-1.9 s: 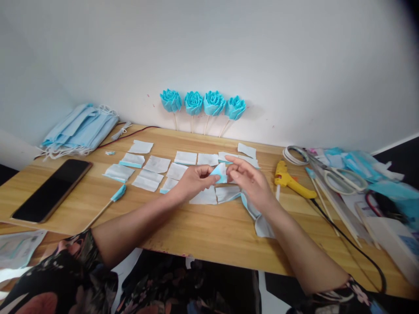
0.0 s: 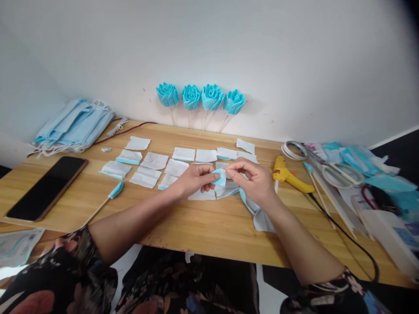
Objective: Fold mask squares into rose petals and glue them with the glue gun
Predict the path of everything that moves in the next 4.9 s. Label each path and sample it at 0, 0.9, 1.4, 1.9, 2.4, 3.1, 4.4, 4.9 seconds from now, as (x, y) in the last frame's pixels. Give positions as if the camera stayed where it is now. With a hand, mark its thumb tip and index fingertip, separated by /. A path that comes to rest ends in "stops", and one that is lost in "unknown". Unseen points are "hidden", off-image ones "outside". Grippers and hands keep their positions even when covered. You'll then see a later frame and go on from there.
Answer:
folded blue mask petal: (220, 177) (219, 176) (217, 174) (218, 175) (218, 175) (217, 171) (222, 169) (225, 171)
right hand: (227, 170)/(225, 173) (227, 173)/(224, 176) (232, 168)/(227, 164) (222, 176)/(218, 163) (225, 172)/(219, 162) (221, 177)/(215, 163) (225, 171)/(220, 157) (224, 170)/(220, 158)

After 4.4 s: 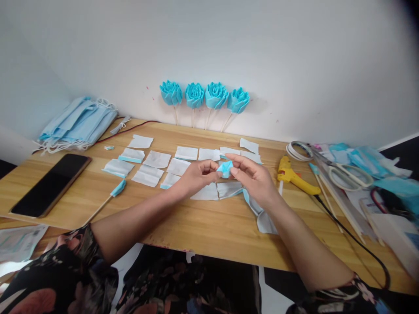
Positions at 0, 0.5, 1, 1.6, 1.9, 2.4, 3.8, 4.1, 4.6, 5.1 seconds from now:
folded blue mask petal: (225, 168) (229, 170) (237, 158) (227, 171) (226, 175) (227, 175) (233, 181) (229, 185) (260, 157) (272, 151)
left hand: (225, 174)/(218, 176) (227, 177)/(219, 182) (218, 160)/(217, 174) (221, 170)/(216, 175) (224, 171)/(219, 175) (222, 169)/(217, 176) (216, 157)/(218, 166) (222, 166)/(222, 171) (161, 117)/(155, 130) (126, 262)/(120, 288)
right hand: (229, 170)/(224, 156) (228, 170)/(224, 157) (238, 161)/(238, 152) (236, 164)/(227, 157) (226, 171)/(228, 175) (232, 165)/(226, 170) (233, 173)/(226, 166) (228, 177)/(219, 168) (260, 150)/(258, 139) (272, 145)/(272, 135)

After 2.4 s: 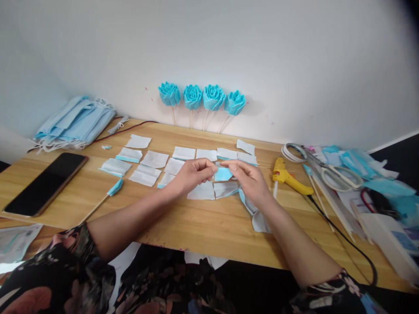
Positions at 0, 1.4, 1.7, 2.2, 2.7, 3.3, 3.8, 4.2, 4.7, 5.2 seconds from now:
folded blue mask petal: (223, 174) (229, 181) (225, 184) (255, 158) (267, 152) (228, 167) (226, 170) (223, 179) (219, 166) (222, 171)
left hand: (218, 169)/(214, 176) (212, 157)/(214, 166) (218, 166)/(219, 171) (158, 117)/(152, 129) (122, 262)/(115, 288) (147, 276)/(161, 258) (223, 169)/(216, 176) (224, 177)/(213, 184) (216, 162)/(208, 174) (219, 166)/(215, 171)
right hand: (228, 165)/(222, 170) (229, 173)/(222, 166) (225, 177)/(215, 168) (255, 151)/(254, 140) (267, 146)/(267, 136) (232, 165)/(231, 149) (230, 165)/(225, 155) (223, 172)/(218, 160) (230, 169)/(224, 156) (226, 168)/(225, 170)

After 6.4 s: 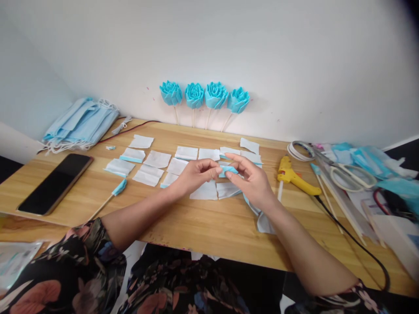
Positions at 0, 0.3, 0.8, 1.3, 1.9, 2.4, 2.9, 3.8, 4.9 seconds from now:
right hand: (226, 173)/(223, 155) (228, 170)/(225, 153) (228, 170)/(224, 156) (225, 172)/(226, 149) (230, 168)/(227, 149) (229, 167)/(226, 153) (222, 175)/(220, 155) (226, 172)/(222, 157) (231, 166)/(227, 150)

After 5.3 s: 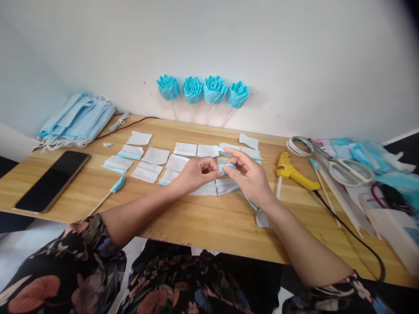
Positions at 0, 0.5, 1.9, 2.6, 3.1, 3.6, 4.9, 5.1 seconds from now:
folded blue mask petal: (226, 167) (225, 168) (217, 154) (218, 154) (218, 156) (218, 153) (219, 156) (217, 153)
left hand: (225, 173)/(213, 176) (222, 170)/(215, 170) (214, 153)/(206, 159) (217, 159)/(207, 164) (217, 161)/(207, 165) (217, 160)/(207, 163) (219, 162)/(209, 166) (218, 159)/(208, 163)
right hand: (224, 167)/(223, 149) (233, 158)/(232, 142) (226, 153)/(225, 139) (224, 155)/(223, 142) (221, 158)/(222, 141) (223, 156)/(224, 140) (233, 147)/(228, 138) (226, 152)/(222, 151)

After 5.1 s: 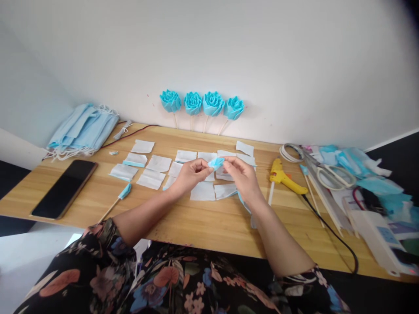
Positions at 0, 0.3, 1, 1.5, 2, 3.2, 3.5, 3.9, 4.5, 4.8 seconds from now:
folded blue mask petal: (216, 163) (217, 165) (215, 174) (214, 168) (210, 182) (209, 181) (218, 175) (220, 172) (219, 174) (220, 171)
left hand: (216, 169)/(208, 172) (209, 159)/(212, 161) (215, 170)/(208, 176) (208, 163)/(205, 174) (208, 166)/(210, 163) (205, 170)/(212, 167) (211, 165)/(215, 167) (215, 172)/(209, 178) (217, 174)/(211, 180) (215, 170)/(209, 176)
right hand: (224, 163)/(220, 161) (224, 169)/(221, 166) (217, 168)/(216, 159) (221, 168)/(218, 157) (223, 163)/(221, 166) (216, 183)/(214, 187) (221, 173)/(223, 178) (226, 164)/(223, 169) (216, 170)/(214, 161) (227, 161)/(222, 150)

